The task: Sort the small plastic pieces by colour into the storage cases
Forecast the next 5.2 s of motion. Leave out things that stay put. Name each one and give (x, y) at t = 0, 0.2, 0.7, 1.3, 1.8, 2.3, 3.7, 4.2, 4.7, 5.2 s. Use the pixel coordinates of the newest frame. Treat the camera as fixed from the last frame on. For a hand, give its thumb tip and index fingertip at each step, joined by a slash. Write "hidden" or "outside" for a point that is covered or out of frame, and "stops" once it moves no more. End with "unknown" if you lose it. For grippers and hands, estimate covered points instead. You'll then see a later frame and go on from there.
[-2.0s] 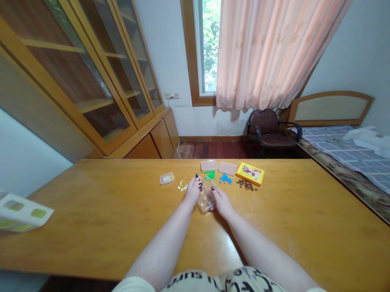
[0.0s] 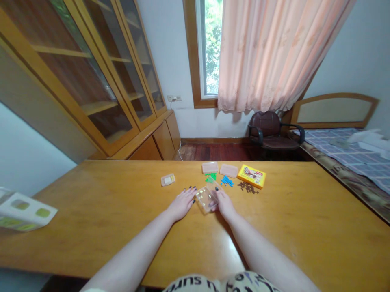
pale yellow plastic pieces: (200, 195) (201, 195) (201, 195) (201, 195) (201, 196) hidden (207, 193) (206, 191) (184, 199) (189, 198)
left hand: (193, 201)/(199, 191) (193, 199)/(196, 189) (194, 193)/(194, 193) (191, 195)/(192, 196) (189, 190)/(188, 192) (205, 186)/(205, 187) (201, 207)/(202, 208) (200, 192)/(203, 191) (171, 214)/(167, 200) (190, 198)/(190, 187)

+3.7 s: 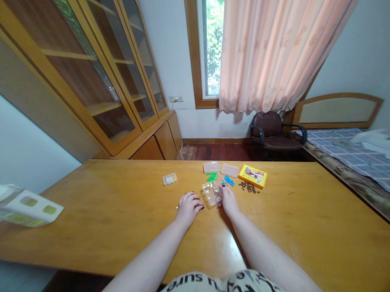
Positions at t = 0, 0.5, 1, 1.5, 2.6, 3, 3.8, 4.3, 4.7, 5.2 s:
pale yellow plastic pieces: (208, 193) (207, 191) (185, 199) (190, 197) (205, 195) (205, 192) (205, 196) stops
left hand: (202, 206)/(203, 207) (202, 192)/(204, 190) (172, 213)/(169, 199) (191, 198)/(191, 187) (189, 194)/(188, 197) (200, 186)/(199, 189) (192, 185)/(195, 186) (192, 201)/(194, 189) (191, 197)/(193, 186) (192, 196)/(196, 195)

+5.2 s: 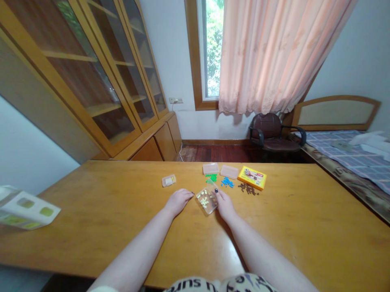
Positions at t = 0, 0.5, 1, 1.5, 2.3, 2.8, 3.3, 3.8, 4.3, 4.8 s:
clear plastic hinged case: (207, 201) (207, 201) (207, 201) (207, 202) (208, 202) (206, 200) (201, 206) (200, 196) (204, 196) (181, 186)
pale yellow plastic pieces: (204, 200) (204, 200) (204, 200) (204, 201) (205, 201) (203, 198) (198, 207) (197, 195) (199, 196) (184, 188)
left hand: (190, 197)/(195, 196) (188, 196)/(190, 196) (196, 196)/(201, 192) (187, 196)/(188, 196) (201, 194)/(202, 193) (196, 193)/(195, 186) (195, 192)/(204, 193) (194, 196)/(195, 186) (200, 196)/(197, 185) (176, 189)/(175, 181)

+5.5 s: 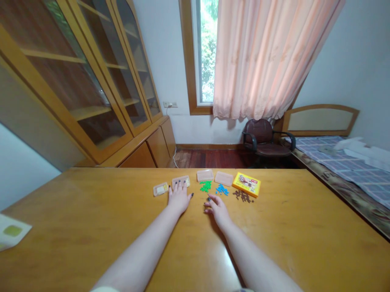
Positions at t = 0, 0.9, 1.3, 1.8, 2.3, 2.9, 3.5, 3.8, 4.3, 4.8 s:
clear plastic hinged case: (205, 175) (203, 176) (205, 201) (209, 201) (208, 200) (210, 201) (209, 200) (212, 203) (218, 199) (226, 191)
left hand: (191, 193)/(185, 182) (199, 184)/(194, 174) (199, 199)/(200, 190) (202, 201)/(203, 196) (205, 202)/(203, 197) (205, 200)/(204, 196) (204, 200)/(203, 193) (197, 196)/(199, 190) (201, 193)/(202, 187) (217, 190)/(217, 180)
right hand: (207, 200)/(209, 196) (219, 194)/(219, 190) (203, 207)/(203, 196) (208, 204)/(214, 192) (211, 202)/(217, 191) (210, 202)/(216, 190) (214, 198)/(214, 194) (224, 192)/(219, 198) (232, 192)/(229, 202) (241, 190)/(235, 198)

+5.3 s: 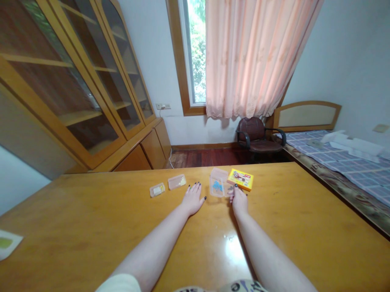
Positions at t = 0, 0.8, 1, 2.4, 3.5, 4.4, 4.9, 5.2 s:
clear plastic hinged case: (221, 188) (214, 195) (215, 193) (209, 208) (208, 201) (212, 197) (211, 198) (209, 203)
green plastic pieces: hidden hidden (196, 205) hidden (206, 206) (210, 200) (209, 202) (206, 209)
left hand: (205, 197)/(203, 186) (202, 217)/(200, 200) (198, 208)/(197, 203) (209, 194)/(209, 200) (187, 220)/(185, 201) (199, 207)/(198, 209) (195, 203)/(192, 212) (200, 189)/(198, 200)
right hand: (236, 185)/(230, 193) (227, 191)/(224, 199) (229, 189)/(225, 197) (218, 195)/(218, 205) (221, 193)/(221, 203) (226, 191)/(223, 200) (224, 192)/(222, 201) (218, 195)/(219, 205)

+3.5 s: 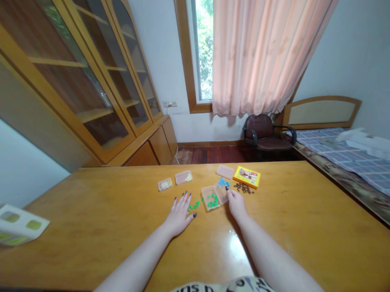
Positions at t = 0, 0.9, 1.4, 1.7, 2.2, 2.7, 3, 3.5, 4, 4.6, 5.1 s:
left hand: (194, 214)/(192, 196) (205, 202)/(204, 204) (201, 198)/(198, 207) (206, 185)/(204, 195) (205, 184)/(206, 187) (186, 210)/(186, 200) (201, 211)/(197, 195) (204, 205)/(208, 198) (204, 199)/(204, 199) (198, 194)/(197, 197) (210, 179)/(210, 185)

